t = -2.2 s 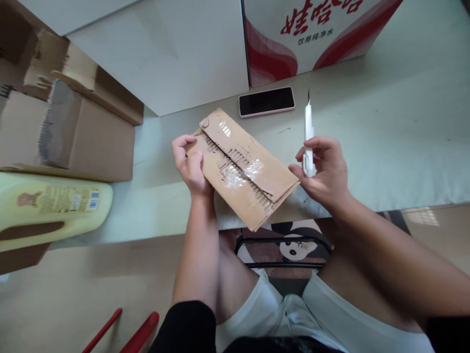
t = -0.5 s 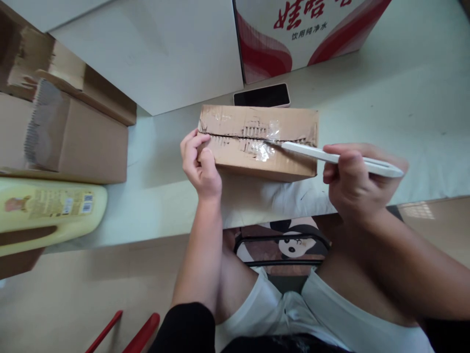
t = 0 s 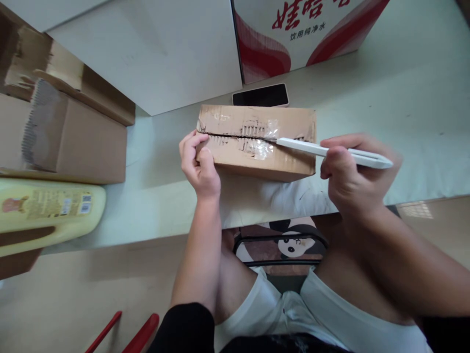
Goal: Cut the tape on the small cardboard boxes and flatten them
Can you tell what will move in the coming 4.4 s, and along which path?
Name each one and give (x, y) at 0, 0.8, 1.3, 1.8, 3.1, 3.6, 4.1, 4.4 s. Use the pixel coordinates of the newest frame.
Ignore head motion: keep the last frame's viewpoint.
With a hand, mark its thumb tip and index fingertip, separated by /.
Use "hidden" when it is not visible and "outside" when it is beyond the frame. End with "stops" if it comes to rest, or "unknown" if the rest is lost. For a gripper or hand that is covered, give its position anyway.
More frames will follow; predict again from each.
white utility knife: (330, 152) (359, 106) (300, 142) stops
small brown cardboard box: (256, 141) (259, 142) (212, 105) (259, 166) (256, 128) (258, 143) (235, 139) (231, 129)
left hand: (203, 150)/(207, 139) (202, 148)/(205, 138) (165, 149)/(173, 146) unknown
right hand: (329, 146)/(320, 151) (388, 105)/(360, 114) (286, 160)/(283, 153) (303, 185)/(287, 154) (321, 133)/(318, 158) (324, 138)/(313, 147) (320, 134)/(309, 131) (299, 142)/(304, 146)

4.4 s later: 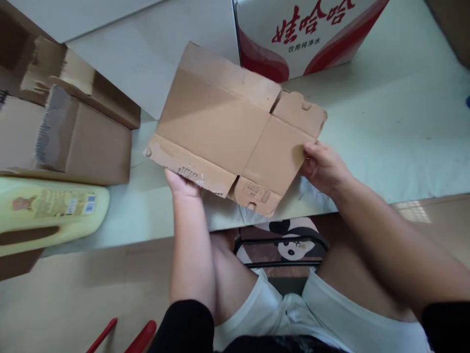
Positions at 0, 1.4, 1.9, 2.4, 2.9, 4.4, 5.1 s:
small brown cardboard box: (70, 139) (70, 139) (70, 139) (70, 139) (163, 133) (240, 177) (242, 176)
left hand: (165, 145)/(180, 136) (181, 147)/(185, 148) (139, 167)/(142, 171) (110, 191)/(118, 194) (67, 222)/(84, 227) (169, 143)/(183, 144) (185, 147)/(184, 140)
right hand: (298, 145)/(302, 149) (395, 63)/(398, 58) (267, 121)/(263, 120) (41, 169)/(45, 154) (170, 161)/(159, 151) (270, 196)/(258, 177) (274, 199)/(259, 182)

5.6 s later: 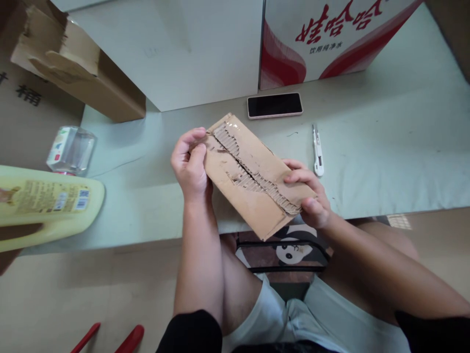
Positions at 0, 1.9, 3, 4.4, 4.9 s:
white utility knife: (317, 151) (317, 151) (317, 151) (317, 149) (321, 132)
small brown cardboard box: (251, 176) (266, 99) (253, 174) stops
left hand: (201, 139)/(201, 135) (203, 137)/(226, 153) (217, 146)/(204, 135) (212, 142)/(204, 137) (208, 143)/(199, 138)
right hand: (302, 202)/(283, 184) (293, 201)/(299, 153) (300, 191)/(289, 181) (307, 164)/(309, 157) (313, 157)/(310, 144)

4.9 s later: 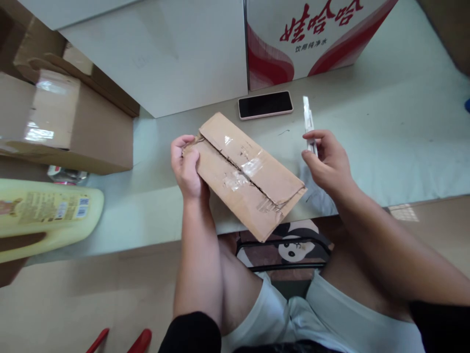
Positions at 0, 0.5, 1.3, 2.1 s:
white utility knife: (310, 129) (327, 116) hidden (303, 162)
small brown cardboard box: (246, 175) (238, 156) (248, 151) (249, 151)
left hand: (197, 147)/(189, 142) (180, 146)/(177, 142) (194, 147)/(198, 139) (195, 148)/(199, 139)
right hand: (303, 154)/(300, 141) (328, 141)/(331, 132) unknown

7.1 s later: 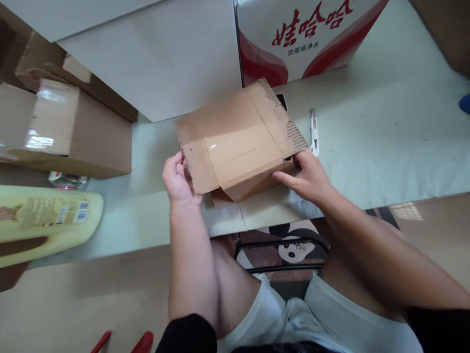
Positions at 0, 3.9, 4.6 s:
left hand: (178, 151)/(187, 154) (163, 156)/(173, 164) (107, 197)/(114, 202)

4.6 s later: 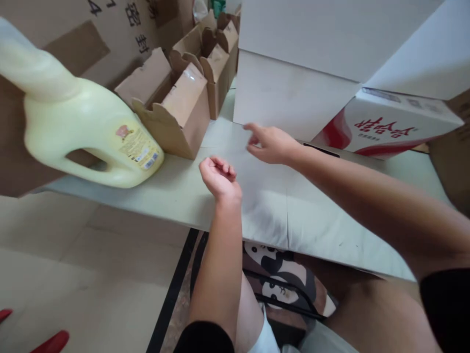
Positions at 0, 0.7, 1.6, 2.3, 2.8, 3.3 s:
small brown cardboard box: (167, 106) (167, 106) (217, 124) (291, 173) (303, 181) (306, 190)
left hand: (207, 158)/(218, 166) (211, 160)/(219, 174) (176, 164)/(186, 176) (256, 142)/(268, 145) (304, 157)/(295, 139) (299, 156)/(298, 151)
right hand: (251, 150)/(242, 130) (211, 144)/(190, 123) (264, 148)/(256, 152) (364, 216)/(378, 197) unknown

